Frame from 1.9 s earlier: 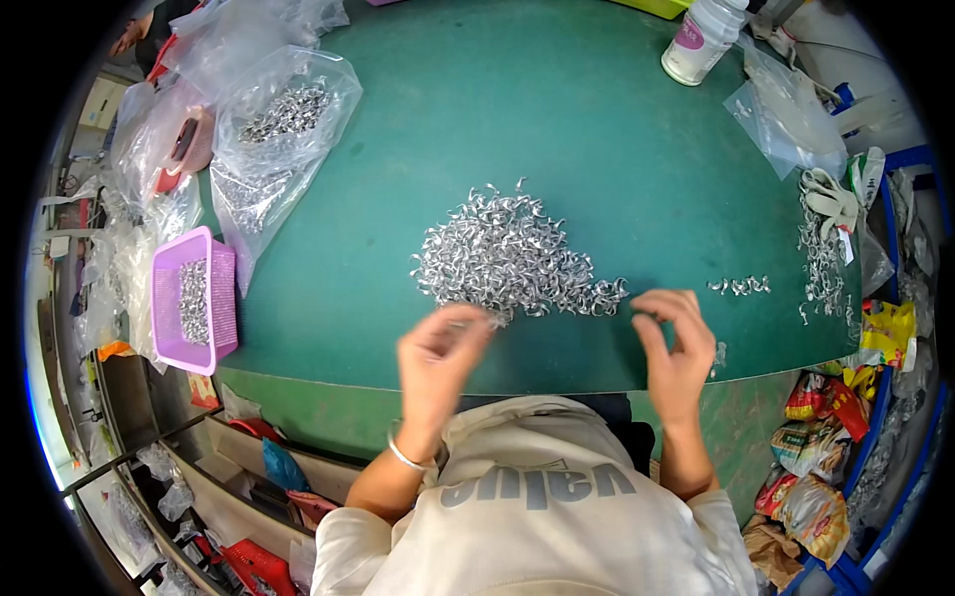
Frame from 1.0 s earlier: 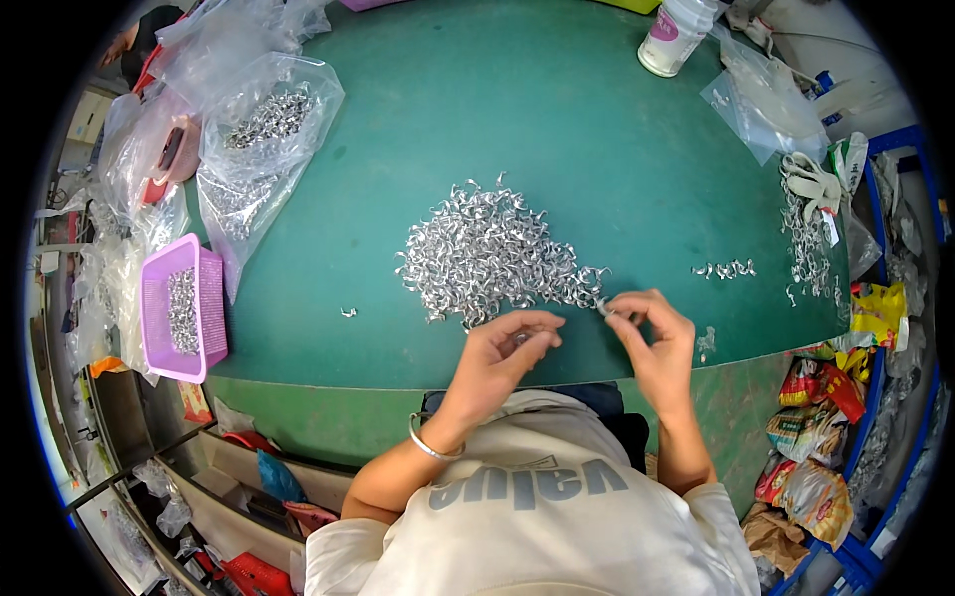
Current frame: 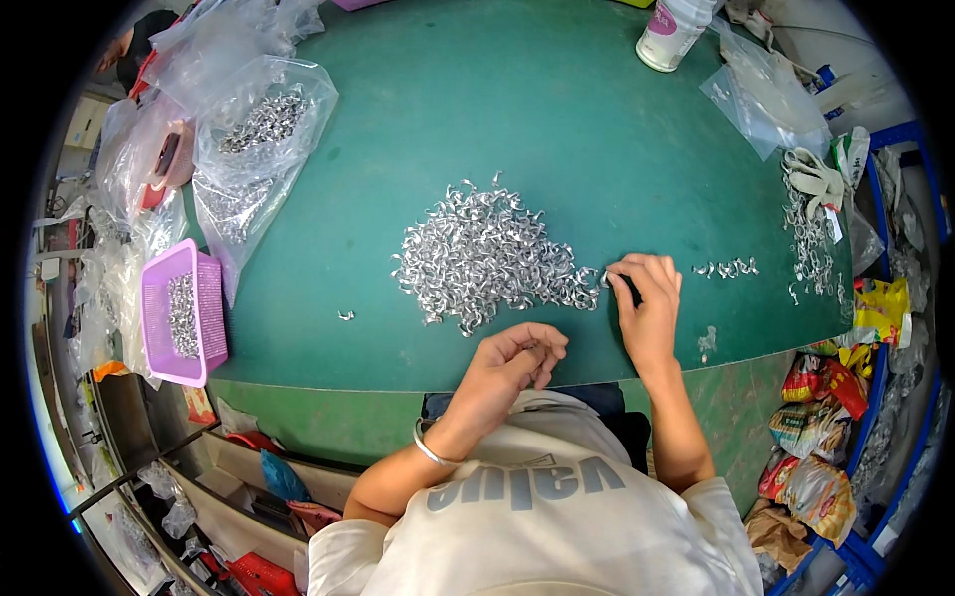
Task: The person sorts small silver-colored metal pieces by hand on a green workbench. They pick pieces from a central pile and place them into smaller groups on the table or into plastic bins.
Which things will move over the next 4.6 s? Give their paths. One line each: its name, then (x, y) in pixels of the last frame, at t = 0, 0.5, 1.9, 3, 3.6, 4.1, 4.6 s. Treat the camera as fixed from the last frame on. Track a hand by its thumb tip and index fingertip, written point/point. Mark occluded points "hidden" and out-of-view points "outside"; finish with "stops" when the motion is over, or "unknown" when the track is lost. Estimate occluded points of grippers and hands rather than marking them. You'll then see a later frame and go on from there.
small curved silver metal piece: (604, 279) (585, 334) hidden hidden hidden hidden hidden
small curved silver metal piece: hidden hidden hidden (590, 279) (579, 337) (576, 349) (546, 337)
handful of silver metal pieces: hidden (546, 341) (540, 331) hidden (536, 340) (534, 355) (507, 341)
left hand: (544, 353)/(560, 345) (578, 341)/(582, 330) (575, 335)/(578, 316) (545, 342)/(561, 343) (567, 345)/(568, 332) (565, 361)/(570, 340) (533, 346)/(535, 334)
right hand: (615, 279)/(617, 270) (602, 343)/(609, 323) (591, 332)/(590, 330) (601, 285)/(604, 274) (587, 339)/(583, 333) (585, 356)/(590, 341) (589, 332)/(595, 316)

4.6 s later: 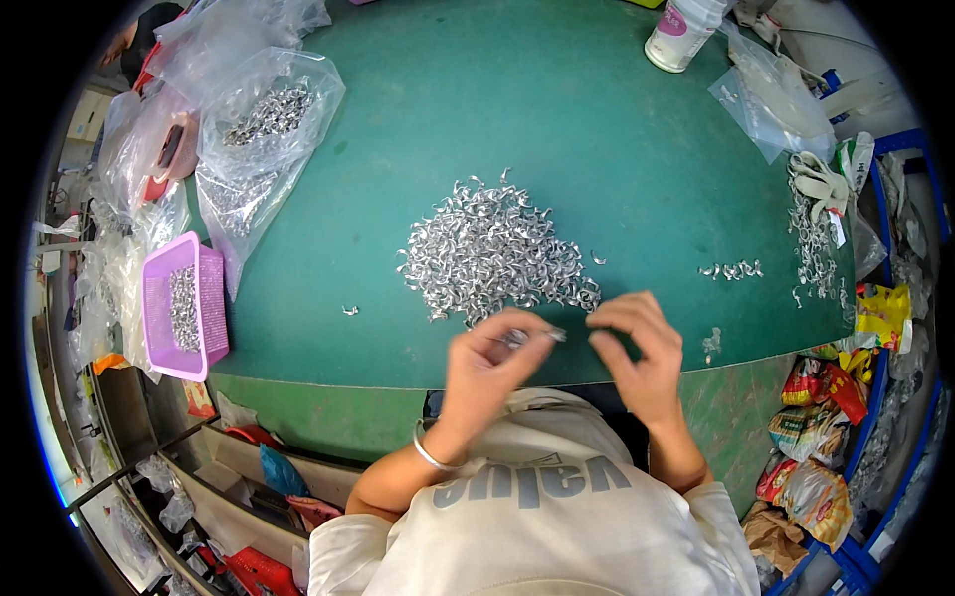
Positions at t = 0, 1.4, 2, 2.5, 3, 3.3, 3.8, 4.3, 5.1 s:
small curved silver metal piece: (557, 335) (348, 311) stops
small curved silver metal piece: hidden hidden hidden hidden hidden hidden hidden (600, 287) (618, 305)
handful of silver metal pieces: (515, 338) (515, 361) (513, 362) (515, 368) (530, 370) (537, 370) hidden hidden (554, 331)
left hand: (541, 344)/(543, 332) (566, 365)/(565, 355) (567, 366)/(564, 358) (569, 383)/(565, 373) (546, 360)/(554, 370) (541, 349)/(553, 353) (546, 342)/(562, 345) (597, 322)/(600, 302) (596, 331)/(597, 309)
right hand: (597, 332)/(604, 316) (580, 361)/(576, 346) (580, 368)/(578, 357) (582, 380)/(581, 371) (593, 360)/(592, 354) (619, 293)/(620, 278) (606, 297)/(610, 290) (615, 301)/(614, 281) (628, 314)/(635, 304)

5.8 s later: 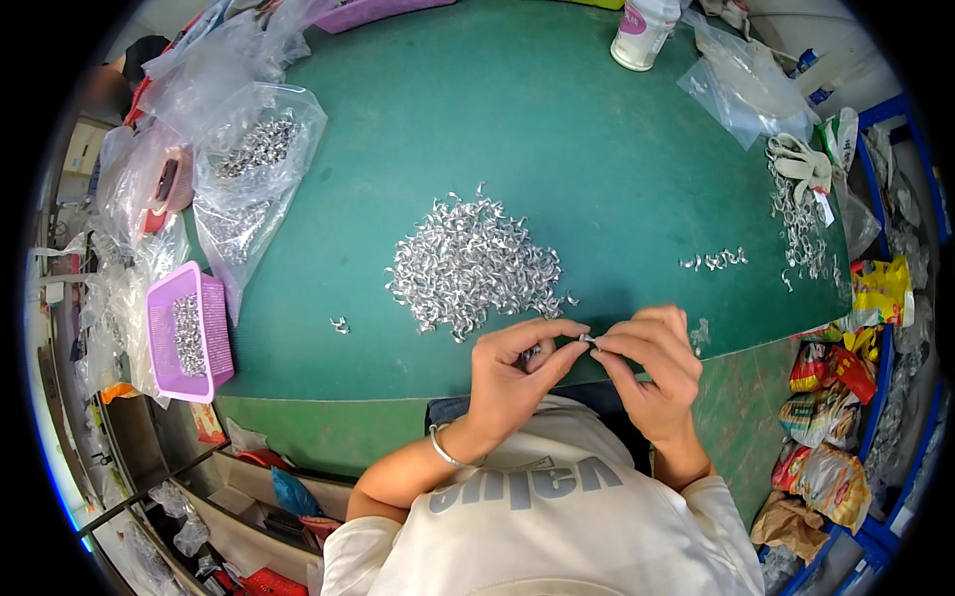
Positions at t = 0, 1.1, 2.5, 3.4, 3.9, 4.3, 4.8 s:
small curved silver metal piece: hidden hidden (571, 251) (559, 346) (525, 361) hidden hidden
small curved silver metal piece: hidden hidden (571, 301) (571, 301) (571, 301) (568, 320) (551, 364)
handful of silver metal pieces: (527, 355) hidden hidden (501, 354) (514, 362) (510, 345) (509, 354)
left hand: (577, 349)/(580, 332) (467, 327)/(483, 324) (542, 334)/(539, 316) (547, 353)/(551, 340) (517, 356)/(529, 361) (542, 338)/(548, 335) (543, 348)/(540, 366)
right hand: (597, 351)/(606, 338) (479, 122)/(483, 111) (581, 260)/(582, 249) (567, 355)/(575, 341) (593, 312)/(599, 296) (577, 331)/(579, 321) (563, 362)/(561, 352)

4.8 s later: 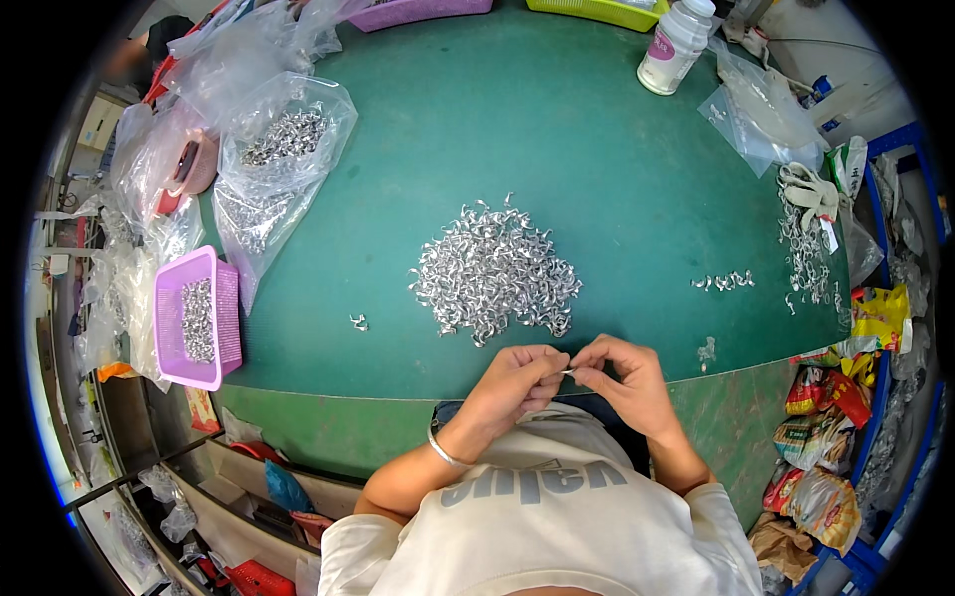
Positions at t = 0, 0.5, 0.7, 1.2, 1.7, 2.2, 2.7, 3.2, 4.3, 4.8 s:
small curved silver metal piece: hidden hidden hidden hidden (591, 343) (581, 364) (585, 373) (581, 387) (379, 322) hidden
handful of silver metal pieces: (527, 359) (524, 367) (523, 370) (524, 367) (525, 362) (527, 371) (523, 381) (520, 390) (354, 353) (459, 364)
left hand: (561, 356)/(558, 372) (554, 370)/(560, 381) (556, 360)/(556, 356) (523, 343)/(525, 325) (569, 361)/(568, 343) (574, 370)/(570, 364) (572, 380)/(574, 364) (568, 391)/(574, 375) (380, 328)/(378, 329) (492, 348)/(492, 335)
right hand: (579, 369)/(578, 360) (582, 321)/(580, 306) (583, 314)/(582, 290) (607, 309)/(613, 298) (602, 343)/(593, 332) (589, 362)/(582, 360) (583, 382)/(591, 369) (581, 397)/(592, 385) (624, 309)/(629, 293) (620, 310)/(617, 300)

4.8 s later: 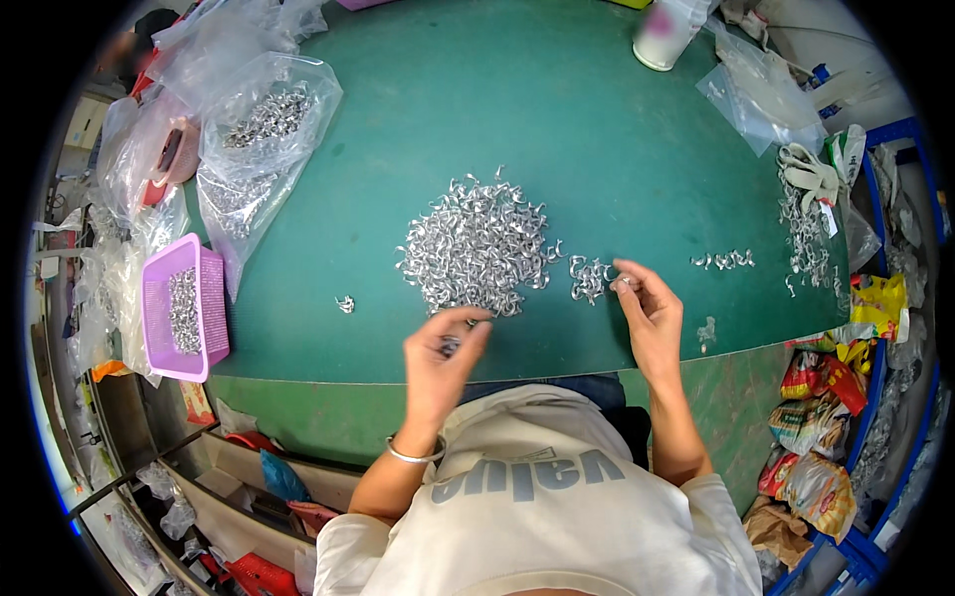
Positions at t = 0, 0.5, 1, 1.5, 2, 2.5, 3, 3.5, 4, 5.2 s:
small curved silver metal piece: (625, 280) (587, 340) (587, 354) (348, 313) hidden hidden hidden hidden hidden hidden
small curved silver metal piece: hidden hidden hidden (606, 274) (572, 330) (573, 347) (575, 357) hidden hidden hidden
small curved silver metal piece: hidden hidden hidden hidden hidden hidden hidden (601, 273) (582, 326) hidden
handful of silver metal pieces: (449, 346) (526, 356) (527, 360) (329, 345) (518, 351) (516, 353) (515, 355) (530, 360) (528, 342) (529, 339)
left hand: (483, 328)/(483, 315) (576, 354)/(572, 341) (574, 355)/(572, 351) (349, 321)/(349, 324) (555, 345)/(566, 342) (564, 363)/(559, 347) (555, 350)/(551, 351) (535, 337)/(539, 345) (576, 340)/(573, 322) (574, 336)/(573, 316)
right hand: (617, 288)/(614, 277) (587, 340)/(579, 330) (589, 348)/(587, 340) (615, 286)/(619, 263) (574, 342)/(575, 316) (577, 353)/(575, 338) (579, 355)/(572, 346) (611, 277)/(615, 270) (590, 331)/(594, 328) (598, 317)/(599, 311)

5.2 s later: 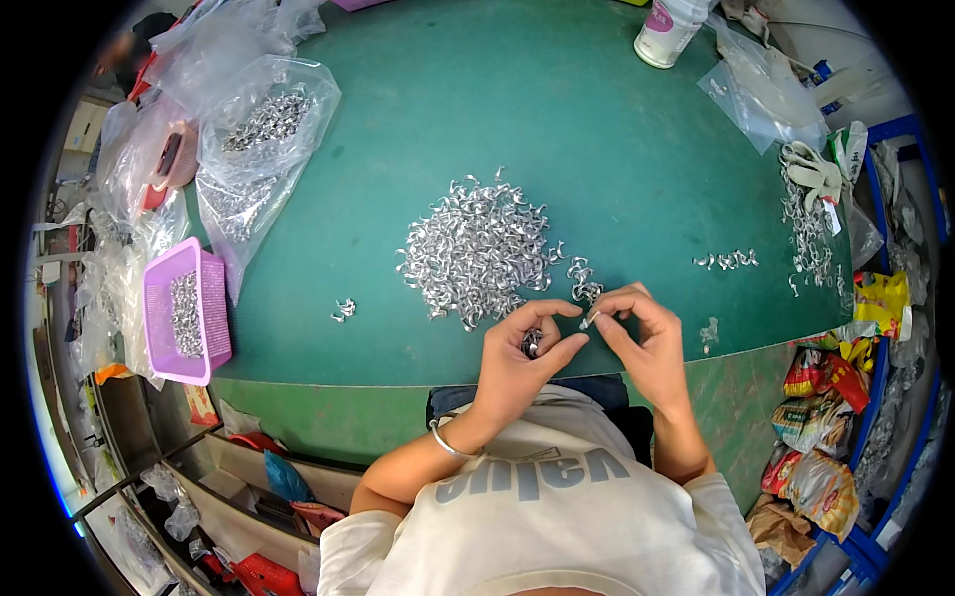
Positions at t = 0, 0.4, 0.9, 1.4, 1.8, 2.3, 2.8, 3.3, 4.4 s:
small curved silver metal piece: (588, 319) (588, 339) (584, 351) hidden hidden hidden hidden hidden hidden
small curved silver metal piece: hidden hidden hidden (596, 292) (603, 301) (588, 333) (572, 332) (340, 310) hidden
small curved silver metal piece: hidden hidden hidden hidden hidden hidden hidden (597, 300) (564, 344)
handful of silver metal pieces: (531, 341) (526, 348) (540, 352) (551, 352) (548, 350) (543, 339) (524, 340) (329, 346) (519, 350)
left hand: (576, 338)/(575, 318) (571, 342)/(573, 332) (577, 345)/(580, 352) (551, 324)/(555, 346) (558, 314)/(574, 324) (575, 337)/(584, 330) (551, 335)/(555, 331) (341, 316)/(336, 311) (552, 346)/(556, 344)
right hand: (600, 318)/(601, 313) (590, 347)/(599, 334) (585, 347)/(593, 342) (610, 302)/(611, 285) (609, 308)/(614, 299) (596, 340)/(602, 329) (605, 327)/(609, 315) (606, 307)/(611, 293) (595, 334)/(598, 329)

